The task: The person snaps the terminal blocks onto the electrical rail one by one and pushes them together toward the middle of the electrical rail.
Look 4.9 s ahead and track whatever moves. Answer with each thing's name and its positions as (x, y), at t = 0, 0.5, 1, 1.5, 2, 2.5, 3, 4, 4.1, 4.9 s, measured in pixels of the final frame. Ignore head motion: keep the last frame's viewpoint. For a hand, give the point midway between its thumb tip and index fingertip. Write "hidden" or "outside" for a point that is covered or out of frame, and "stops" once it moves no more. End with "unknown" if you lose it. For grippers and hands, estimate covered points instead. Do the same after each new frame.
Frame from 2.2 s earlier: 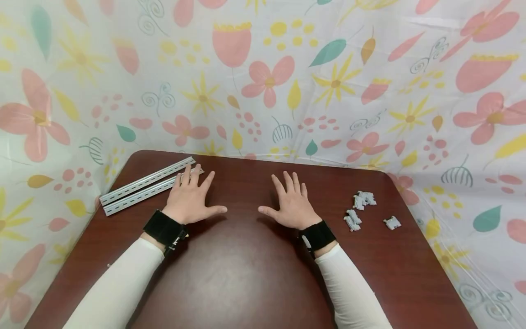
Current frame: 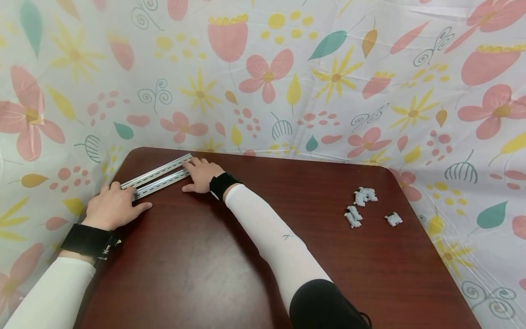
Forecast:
slotted metal DIN rail: (151, 188) (155, 190) (157, 193) (159, 193) (172, 191) (188, 190) (208, 189) (236, 193) (238, 194) (242, 200)
left hand: (148, 200) (148, 204) (140, 205) (141, 205) (156, 201) (171, 198) (188, 196) (215, 196) (215, 197) (216, 202)
right hand: (189, 175) (193, 176) (197, 181) (201, 183) (212, 182) (228, 183) (246, 186) (273, 193) (276, 195) (282, 202)

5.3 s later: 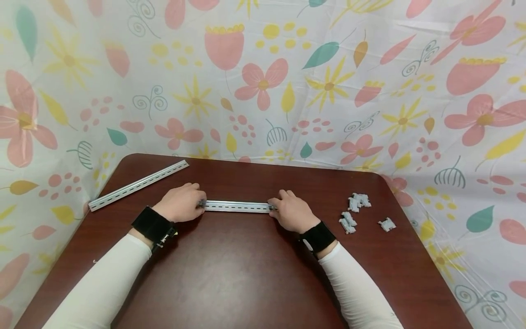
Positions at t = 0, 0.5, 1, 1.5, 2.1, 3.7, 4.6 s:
gray terminal block: (355, 203) (355, 203) (355, 203) hidden hidden hidden (329, 190)
right hand: (277, 208) (278, 210) (292, 203) (337, 193) (363, 199) unknown

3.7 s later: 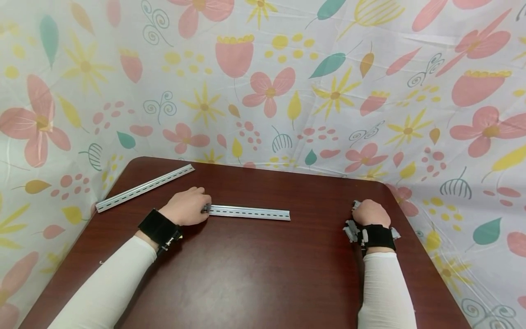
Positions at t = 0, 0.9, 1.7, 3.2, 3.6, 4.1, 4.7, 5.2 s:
gray terminal block: hidden (334, 197) (297, 191) (250, 208) (248, 211) (246, 212) (246, 216) (246, 219)
left hand: (214, 213) (215, 213) (221, 205) (250, 209) (249, 213) stops

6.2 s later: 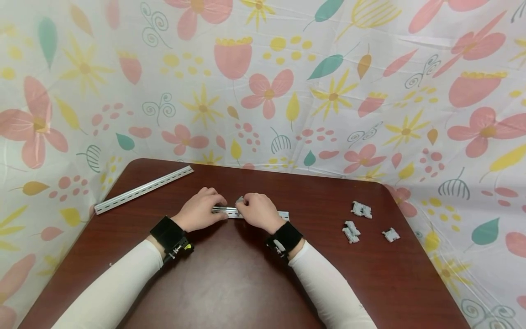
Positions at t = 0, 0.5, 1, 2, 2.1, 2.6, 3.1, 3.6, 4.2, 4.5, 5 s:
right hand: (253, 208) (249, 206) (247, 208) (245, 214) (246, 214) (247, 217) (246, 219) (247, 219) (246, 216) (249, 213) (272, 200)

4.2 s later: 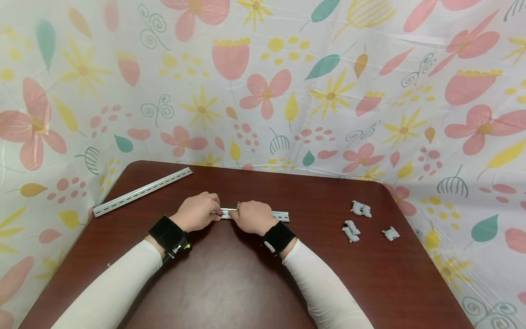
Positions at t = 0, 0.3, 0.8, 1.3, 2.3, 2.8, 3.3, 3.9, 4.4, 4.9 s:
right hand: (245, 217) (248, 213) (271, 200) (293, 194) (333, 191) (350, 193) (363, 198) (369, 204) (366, 208) (363, 209)

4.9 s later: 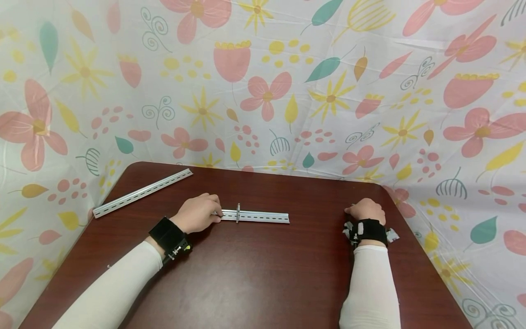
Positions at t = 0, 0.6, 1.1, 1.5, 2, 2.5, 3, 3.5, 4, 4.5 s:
gray terminal block: hidden hidden hidden (338, 196) (326, 185) (308, 182) (288, 184) (265, 189) (245, 201) (241, 205)
right hand: (362, 211) (361, 214) (357, 208) (351, 203) (335, 188) (318, 184) (298, 186) (276, 191) (257, 204) (251, 207)

